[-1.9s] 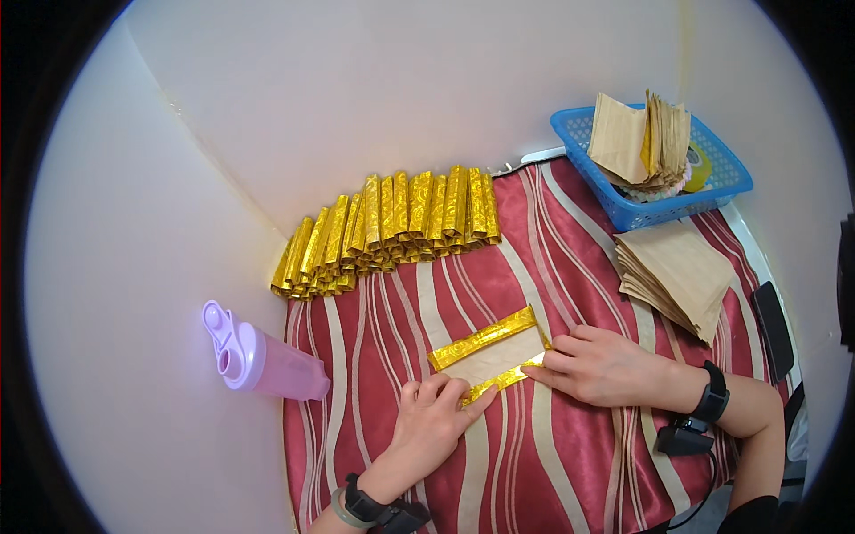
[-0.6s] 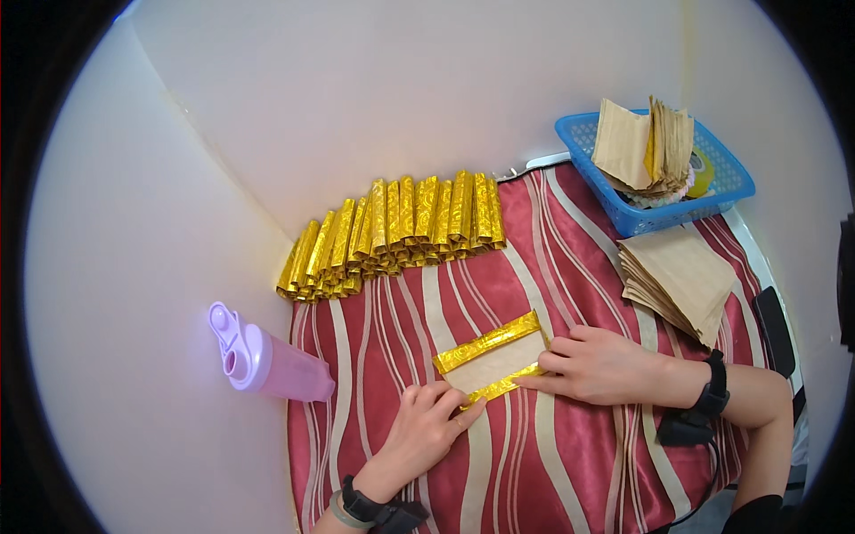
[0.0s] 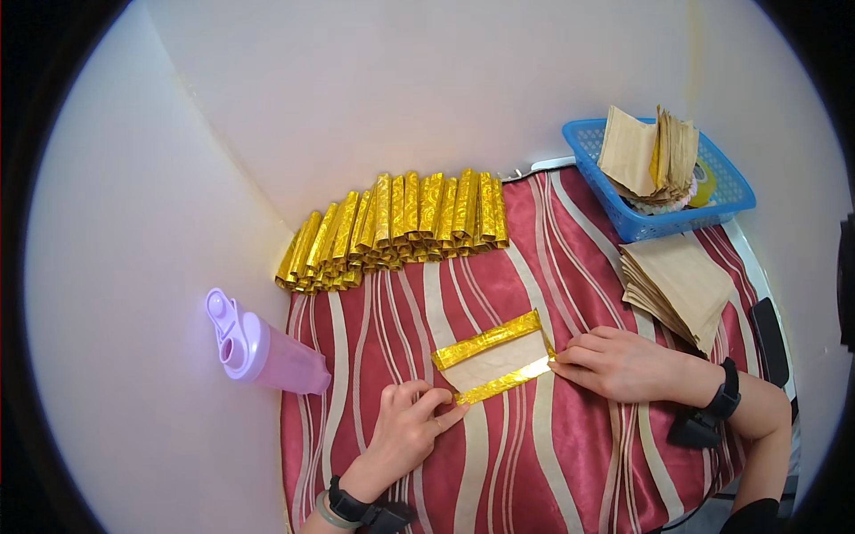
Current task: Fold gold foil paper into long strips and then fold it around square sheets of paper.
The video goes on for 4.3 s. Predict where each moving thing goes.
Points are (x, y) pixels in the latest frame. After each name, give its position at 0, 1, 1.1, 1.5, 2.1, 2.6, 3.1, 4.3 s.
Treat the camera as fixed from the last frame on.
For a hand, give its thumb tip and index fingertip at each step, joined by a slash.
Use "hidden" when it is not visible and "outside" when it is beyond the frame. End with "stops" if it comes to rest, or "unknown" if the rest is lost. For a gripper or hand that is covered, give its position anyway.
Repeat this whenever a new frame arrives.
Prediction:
gold foil paper sheet: (494, 358) (493, 355) (493, 357) (491, 356) (496, 358) (499, 360) (503, 373) (508, 379)
left hand: (434, 420)/(465, 411) (456, 403)/(456, 397) (454, 404)/(453, 397) (453, 407)/(448, 396) (457, 402)/(450, 392) (454, 406)/(451, 397) (449, 404)/(446, 397) (452, 394)/(452, 381)
right hand: (584, 383)/(559, 365) (561, 369)/(558, 360) (560, 370)/(556, 360) (557, 363)/(554, 349) (553, 362)/(551, 343) (558, 365)/(559, 352) (555, 363)/(558, 353) (549, 354)/(552, 343)

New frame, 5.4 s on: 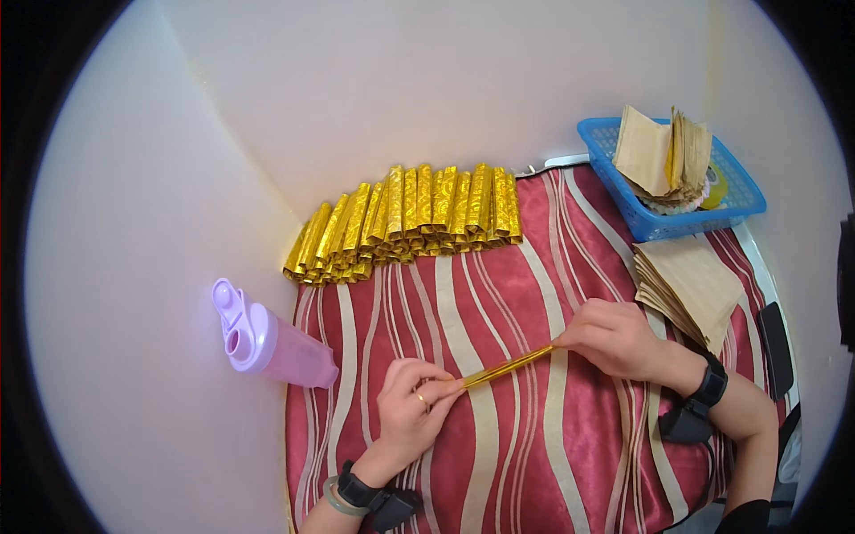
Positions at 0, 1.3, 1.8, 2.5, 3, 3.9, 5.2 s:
left hand: (457, 392)/(457, 384) (470, 400)/(501, 386) (468, 402)/(504, 390) (471, 406)/(504, 395) (472, 408)/(504, 398) (459, 398)/(468, 350) (468, 373)/(449, 329)
right hand: (573, 350)/(565, 341) (564, 377)/(544, 365) (563, 382)/(535, 373) (567, 395)/(538, 372) (526, 449)/(508, 358) (525, 440)/(490, 370) unknown

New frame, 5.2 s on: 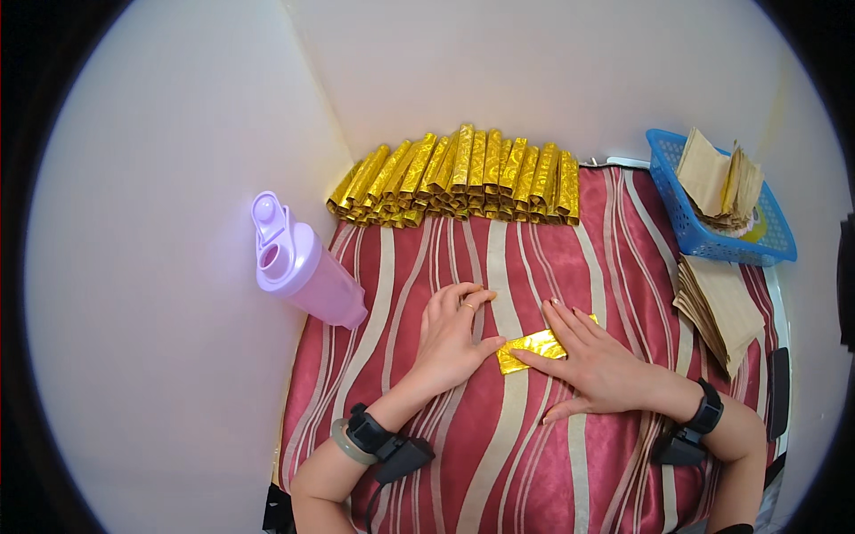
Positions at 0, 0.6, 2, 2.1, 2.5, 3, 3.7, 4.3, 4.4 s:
left hand: (499, 343)/(491, 295) (503, 341)/(492, 294) (490, 389)/(514, 368) (490, 394)/(510, 369) stops

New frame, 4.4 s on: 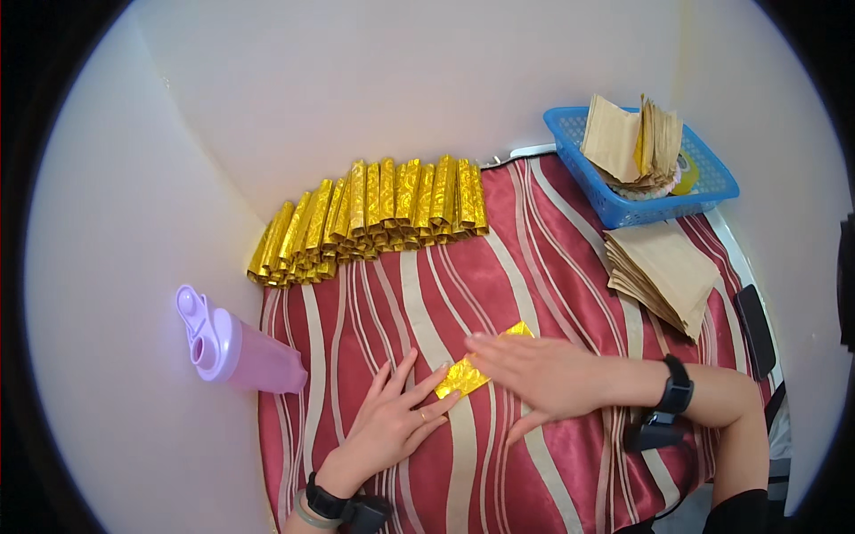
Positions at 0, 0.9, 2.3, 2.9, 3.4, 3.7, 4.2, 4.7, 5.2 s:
gold foil paper sheet: (484, 363) (483, 361) (487, 366) (488, 385) (485, 380) (486, 384) (490, 388) stops
left hand: (443, 423)/(461, 396) (448, 412)/(456, 395) (432, 391)/(445, 374) (439, 411)/(443, 402) (461, 433)/(462, 425) (454, 433)/(456, 421) (452, 434)/(452, 423) (456, 433)/(450, 424) (453, 439)/(460, 427)
right hand: (509, 440)/(479, 353) (530, 436)/(496, 353) (543, 361)/(544, 345) (543, 380)/(543, 368) (551, 384)/(552, 373) (554, 380)/(553, 373) (554, 382)/(551, 371) (548, 384)/(549, 371) (550, 388)/(551, 371)

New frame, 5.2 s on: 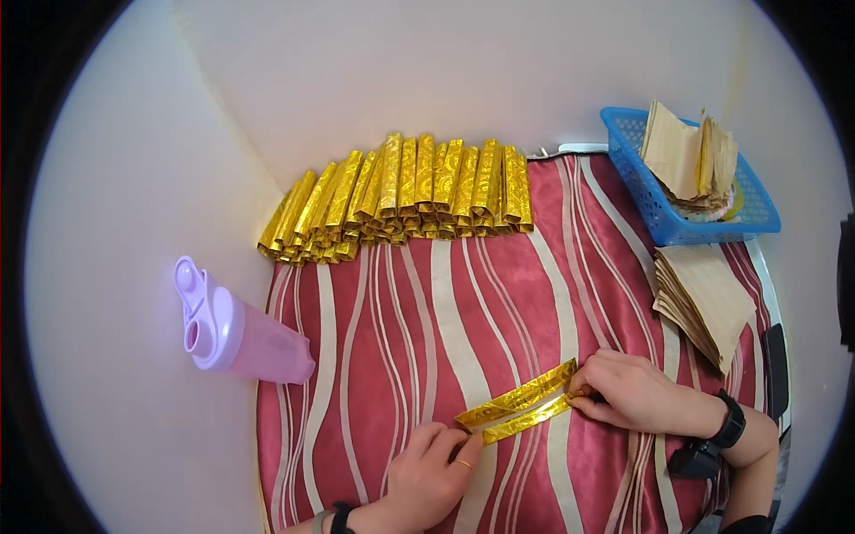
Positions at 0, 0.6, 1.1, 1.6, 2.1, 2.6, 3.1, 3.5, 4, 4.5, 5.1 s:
left hand: (466, 450)/(476, 439) (464, 453)/(472, 443) (466, 454)/(478, 439) (474, 458)/(494, 439) (480, 453)/(494, 438) (476, 444)/(494, 436) (477, 444)/(501, 436) (469, 443)/(505, 441) (457, 444)/(502, 442) (454, 445)/(498, 442) (466, 457)/(490, 441)
right hand: (575, 407)/(580, 390) (581, 412)/(567, 400) (581, 424)/(543, 412) (573, 429)/(538, 416) (570, 430)/(529, 422) (555, 435)/(513, 429) (531, 446)/(484, 444) (558, 437)/(521, 429) (616, 406)/(577, 399) (609, 406)/(578, 396) (603, 406)/(577, 394)

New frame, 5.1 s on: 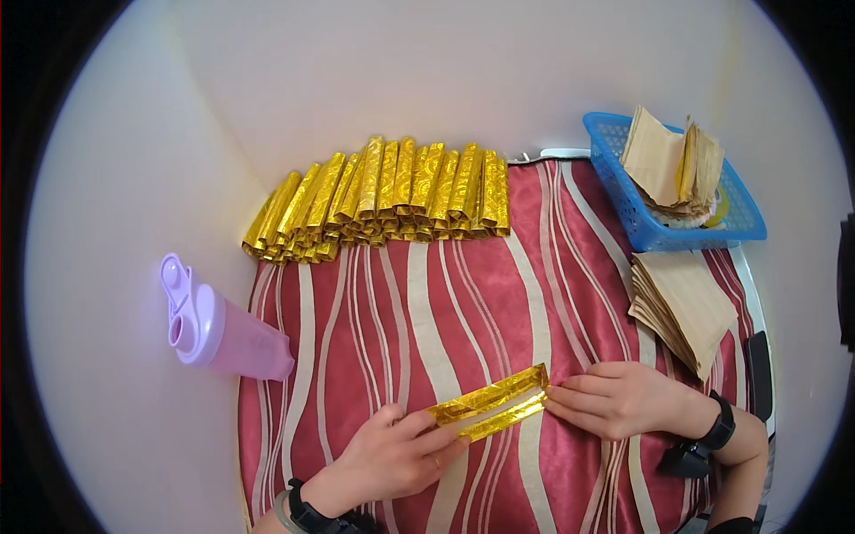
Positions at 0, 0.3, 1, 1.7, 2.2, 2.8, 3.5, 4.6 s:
gold foil paper sheet: (493, 406) (488, 391) (503, 416) (487, 403) (487, 401) (486, 398) (483, 395) (483, 388)
left hand: (440, 458)/(464, 443) (426, 432)/(445, 412) (466, 446)/(492, 395) (431, 433)/(434, 416) (452, 458)/(442, 442) (446, 446)/(441, 442) (440, 434)/(436, 426) (434, 438)/(474, 406)
right hand: (578, 411)/(551, 399) (555, 427)/(537, 415) (548, 390)/(521, 368) (545, 384)/(537, 371) (548, 398)/(544, 380) (545, 396)/(545, 380) (538, 385)/(542, 372) (529, 379)/(536, 360)

